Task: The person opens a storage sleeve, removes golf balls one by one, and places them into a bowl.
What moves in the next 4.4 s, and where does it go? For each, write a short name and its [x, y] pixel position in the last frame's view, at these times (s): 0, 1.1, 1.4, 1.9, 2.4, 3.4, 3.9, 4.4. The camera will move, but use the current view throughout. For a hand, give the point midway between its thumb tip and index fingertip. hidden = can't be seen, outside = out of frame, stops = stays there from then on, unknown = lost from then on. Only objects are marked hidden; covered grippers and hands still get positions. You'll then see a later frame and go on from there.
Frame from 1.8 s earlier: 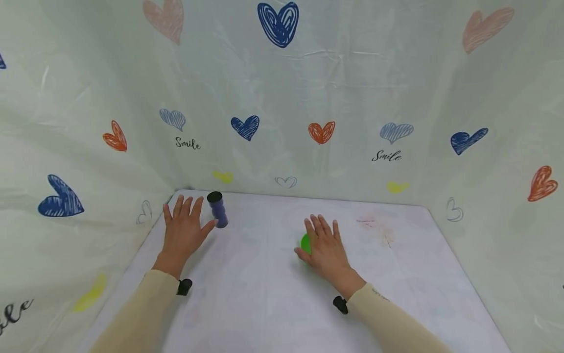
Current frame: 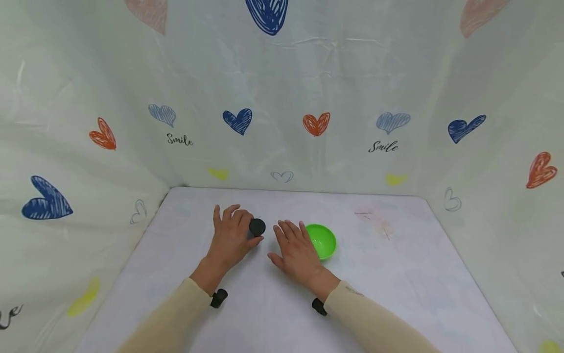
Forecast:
clear plastic storage sleeve: [253, 235] [281, 252] stops
black round cap: [257, 227] [296, 248] [295, 250] [299, 251] [299, 251] [299, 253] [297, 248] [294, 250]
left hand: [252, 231] [283, 255] [285, 256] [288, 255] [288, 255] [285, 258] stops
right hand: [269, 242] [291, 251] [293, 255] [293, 253] [297, 253] [292, 255] [295, 250] [293, 250]

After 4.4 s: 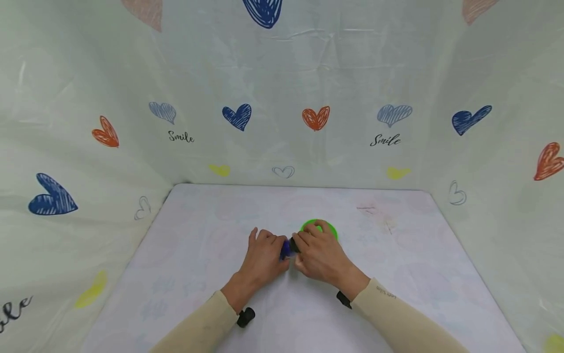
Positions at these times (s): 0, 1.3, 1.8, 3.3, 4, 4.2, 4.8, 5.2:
black round cap: [294, 245] [293, 248] [292, 243] [285, 234] stops
right hand: [293, 245] [293, 248] [293, 244] [288, 239] [287, 238] stops

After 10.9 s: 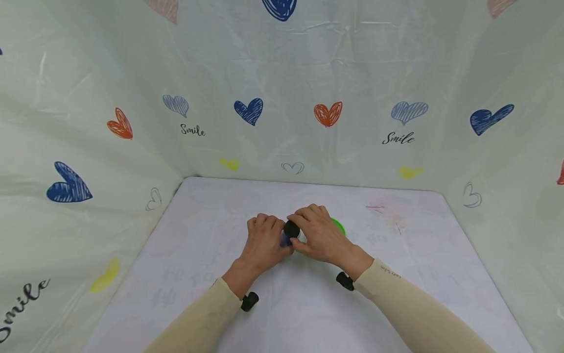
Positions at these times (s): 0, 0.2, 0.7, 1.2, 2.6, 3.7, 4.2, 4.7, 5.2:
clear plastic storage sleeve: [284, 243] [283, 242] [282, 242] [281, 242] [257, 237] [253, 237] [255, 236] [261, 234] [267, 234]
black round cap: [292, 229] [293, 227] [295, 225] [298, 224] [285, 233] [276, 243] [280, 245] stops
blue golf ball: [285, 238] [286, 234] [285, 234] [283, 234] [257, 229] [251, 230] [255, 229] [262, 228] [272, 230]
left hand: [285, 239] [284, 239] [282, 240] [280, 240] [253, 233] [249, 234] [253, 234] [260, 233] [267, 234]
right hand: [288, 230] [289, 229] [291, 226] [295, 224] [283, 235] [274, 244] [281, 245] [284, 230] [270, 231]

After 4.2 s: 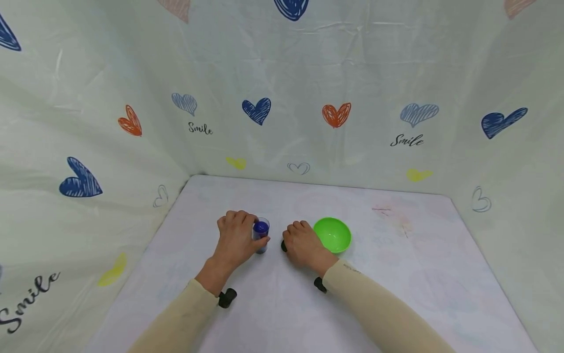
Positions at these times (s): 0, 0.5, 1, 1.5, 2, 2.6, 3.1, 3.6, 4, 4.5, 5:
clear plastic storage sleeve: [261, 235] [266, 234] [272, 234] [273, 235] [275, 233] [282, 227] [283, 228] [283, 229] [285, 230] stops
blue golf ball: [261, 228] [268, 228] [278, 230] [279, 231] [282, 230] [290, 225] [293, 227] [295, 229] [300, 232] [301, 234] [301, 236]
left hand: [258, 233] [265, 232] [273, 233] [274, 237] [275, 232] [280, 225] [283, 224] [283, 227] [284, 228] [284, 230] [282, 233]
right hand: [286, 245] [289, 230] [276, 230] [276, 233] [283, 233] [295, 232] [297, 235] [297, 237] stops

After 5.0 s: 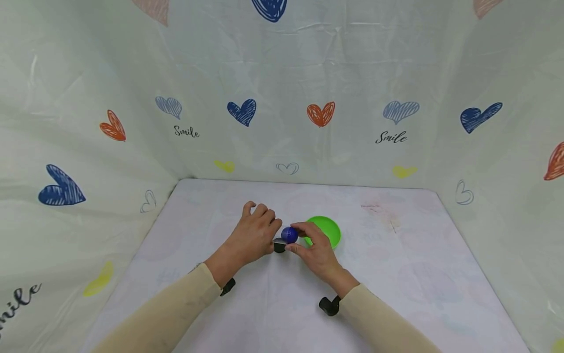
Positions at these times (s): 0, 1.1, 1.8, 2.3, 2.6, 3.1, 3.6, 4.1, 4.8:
blue golf ball: [289, 235] [292, 236] [302, 232] [321, 228] [326, 229] [325, 229] [325, 228] [321, 232] [315, 234]
right hand: [285, 240] [289, 240] [300, 237] [321, 233] [325, 233] [325, 233] [325, 231] [325, 229] [297, 232]

